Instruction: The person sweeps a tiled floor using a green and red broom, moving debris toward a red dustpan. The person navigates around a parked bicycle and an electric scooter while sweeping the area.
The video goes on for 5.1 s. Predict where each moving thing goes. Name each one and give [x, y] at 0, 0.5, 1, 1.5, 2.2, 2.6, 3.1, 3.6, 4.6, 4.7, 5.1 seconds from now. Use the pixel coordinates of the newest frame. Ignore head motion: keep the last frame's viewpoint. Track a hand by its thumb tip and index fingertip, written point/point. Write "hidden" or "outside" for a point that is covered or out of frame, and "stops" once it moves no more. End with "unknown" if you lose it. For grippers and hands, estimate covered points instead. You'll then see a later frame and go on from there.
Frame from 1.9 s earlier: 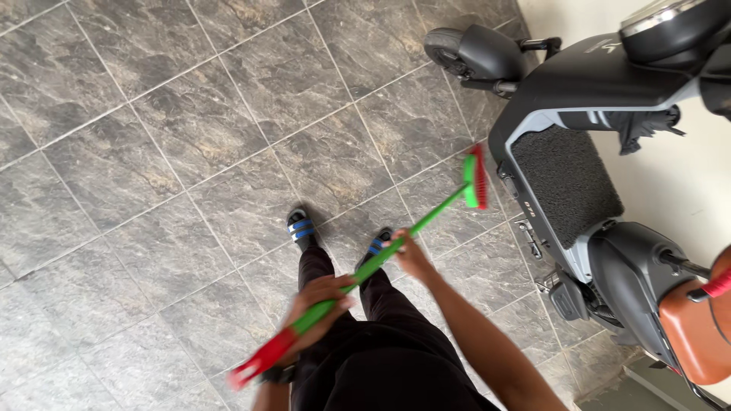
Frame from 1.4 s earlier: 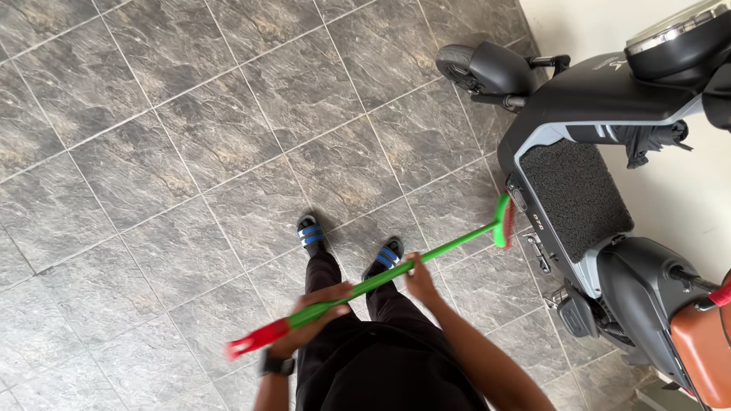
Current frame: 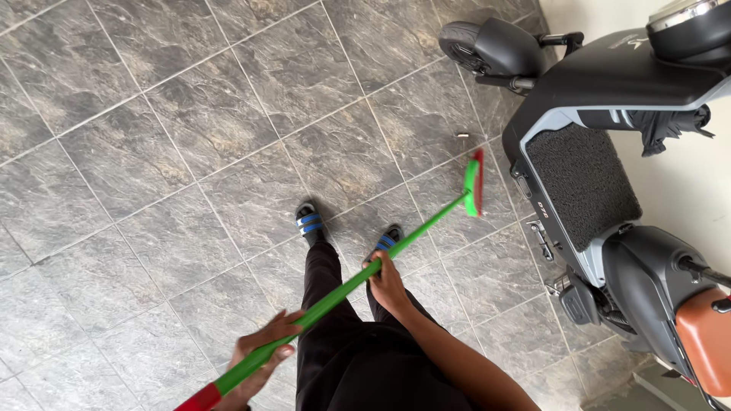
green and red broom: [371, 268] [407, 245] [355, 245] [400, 219] [397, 239] [357, 238] [341, 260] [390, 286] [382, 263] [356, 248] [222, 223]
small white cigarette butt: [463, 135] [463, 135] [414, 142] [321, 135] stops
left hand: [293, 351]/[301, 330] [373, 302]/[372, 290] [290, 353]/[283, 339] [374, 292]/[369, 275] [352, 336]/[343, 331] [328, 344]/[313, 355] outside [361, 358]/[344, 365] [324, 334]/[317, 340] [298, 322]/[290, 331] [120, 348]/[94, 371]
right hand: [365, 267]/[374, 262] [407, 230]/[420, 213] [350, 239]/[357, 234] [397, 195]/[410, 173] [399, 229]/[402, 216] [350, 226]/[356, 223] [338, 251]/[346, 248] [382, 261]/[401, 244] [384, 238]/[387, 233] [364, 228]/[366, 219] [245, 210]/[259, 207]

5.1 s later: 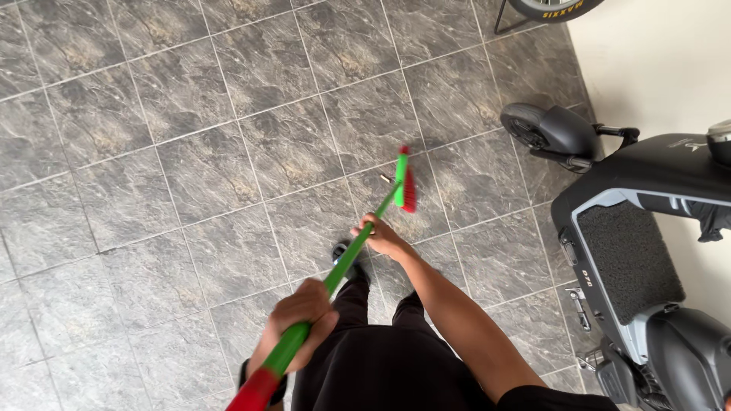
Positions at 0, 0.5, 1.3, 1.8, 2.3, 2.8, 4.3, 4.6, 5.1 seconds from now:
green and red broom: [361, 237] [369, 257] [297, 197] [352, 261] [287, 206] [361, 206] [417, 71] [348, 49] [352, 71]
left hand: [333, 316]/[314, 330] [310, 278]/[302, 291] [196, 305]/[175, 318] [300, 280]/[277, 287] [249, 298]/[214, 310] [294, 233]/[289, 233] [391, 46]/[373, 55] [332, 25]/[312, 31] [272, 34]/[259, 48]
right hand: [351, 231]/[362, 232] [373, 255]/[382, 259] [304, 195]/[316, 202] [360, 258]/[371, 262] [292, 202]/[303, 204] [376, 200]/[384, 200] [411, 99]/[421, 102] [343, 86]/[351, 89] [359, 110]/[367, 112]

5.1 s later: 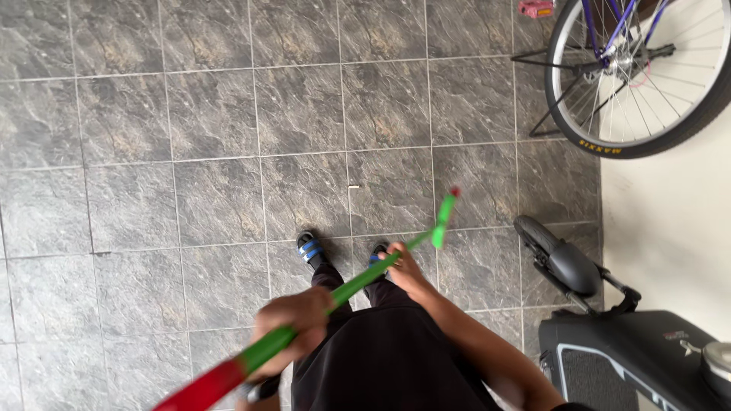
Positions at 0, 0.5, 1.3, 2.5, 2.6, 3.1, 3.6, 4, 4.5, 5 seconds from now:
green and red broom: [383, 266] [370, 274] [324, 243] [277, 217] [294, 235] [282, 237] [223, 153] [243, 137] [261, 123] [197, 65]
left hand: [318, 340]/[302, 341] [332, 306]/[314, 308] [223, 332]/[194, 340] [122, 280]/[130, 275] [166, 261]/[179, 263] [208, 239]/[201, 243] [122, 195]/[90, 204] [90, 127]/[66, 139] [161, 83]/[142, 94] outside
right hand: [379, 254]/[386, 254] [369, 266]/[378, 268] [335, 240]/[348, 240] [307, 214]/[316, 216] [326, 235]/[330, 232] [308, 242]/[315, 238] [254, 160]/[265, 157] [278, 159]/[293, 162] [287, 145]/[300, 145] [243, 107]/[257, 112]

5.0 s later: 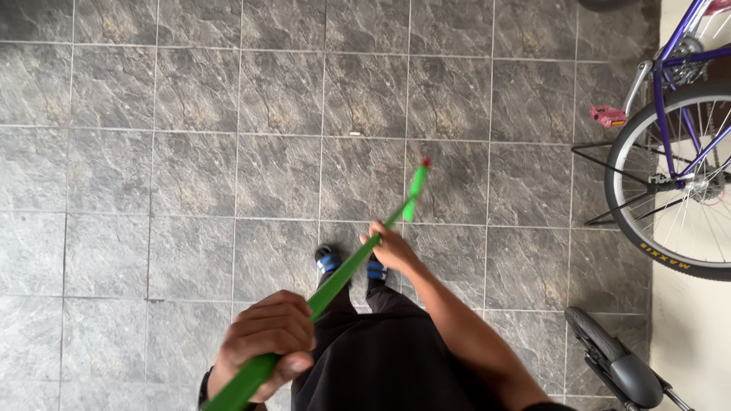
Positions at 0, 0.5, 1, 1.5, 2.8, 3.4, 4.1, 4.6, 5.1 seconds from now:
green and red broom: [368, 247] [380, 271] [313, 199] [392, 273] [489, 335] [488, 280] [554, 259] [551, 162] [607, 228]
left hand: [313, 362]/[298, 358] [353, 291]/[338, 296] [251, 294]/[220, 298] [351, 281]/[339, 282] [482, 350]/[475, 346] [568, 390]/[529, 369] [586, 266]/[572, 261] [654, 186]/[604, 169] [648, 224]/[633, 221]
right hand: [362, 236]/[374, 240] [377, 267]/[387, 268] [319, 196]/[328, 199] [402, 271]/[410, 270] [467, 324]/[479, 321] [435, 268]/[441, 267] [512, 253]/[524, 253] [484, 172]/[488, 181] [560, 228]/[568, 227]

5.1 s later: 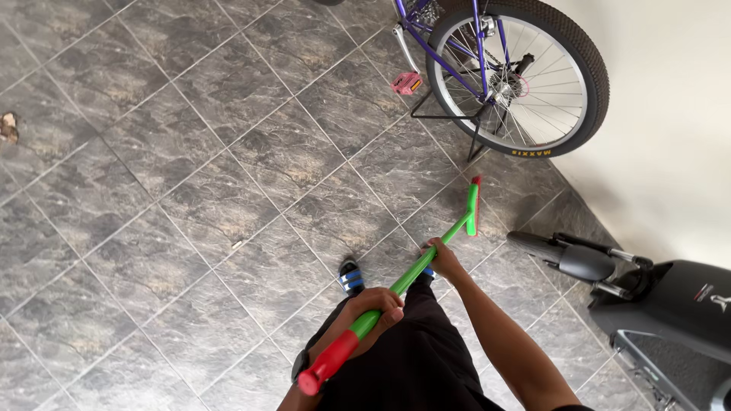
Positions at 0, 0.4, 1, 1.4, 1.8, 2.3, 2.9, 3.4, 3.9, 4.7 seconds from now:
green and red broom: [424, 260] [396, 266] [421, 215] [390, 254] [407, 256] [442, 229] [465, 244] [469, 261] [444, 270] [553, 249]
left hand: [401, 316]/[391, 318] [425, 330]/[400, 347] [450, 291]/[440, 281] [441, 338]/[418, 350] [460, 371]/[427, 371] [476, 286]/[462, 298] [501, 307]/[491, 304] [484, 314]/[478, 321] [482, 360]/[459, 371] [624, 312]/[608, 323]
right hand: [415, 248]/[423, 240] [375, 264]/[382, 263] [403, 204]/[406, 191] [367, 259]/[373, 259] [383, 266]/[389, 263] [417, 224]/[420, 206] [437, 239]/[441, 236] [442, 255]/[449, 244] [414, 267]/[419, 263] [507, 246]/[513, 243]

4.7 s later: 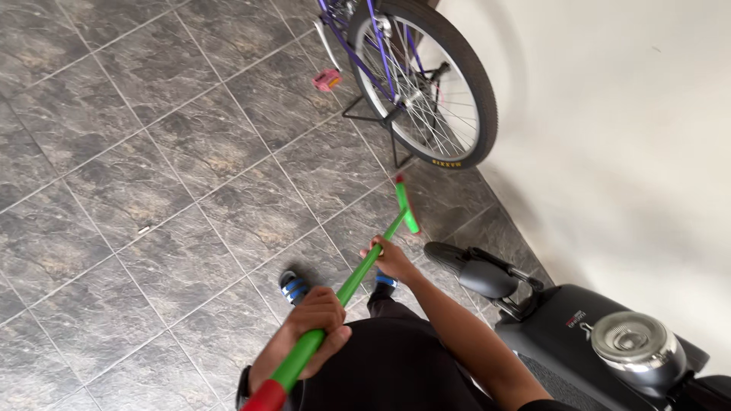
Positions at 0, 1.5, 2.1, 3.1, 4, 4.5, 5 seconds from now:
green and red broom: [370, 258] [488, 267] [442, 245] [421, 247] [432, 274] [345, 288] [352, 258]
left hand: [352, 330]/[327, 340] [486, 288]/[491, 285] [446, 305]/[454, 299] [417, 300]/[422, 295] [426, 337]/[434, 330] [367, 396]/[369, 395] [338, 340]/[340, 337]
right hand: [362, 253]/[373, 250] [470, 255]/[478, 246] [425, 239]/[428, 234] [410, 235]/[417, 231] [420, 260]/[427, 254] [329, 280]/[337, 279] [348, 244]/[355, 241]

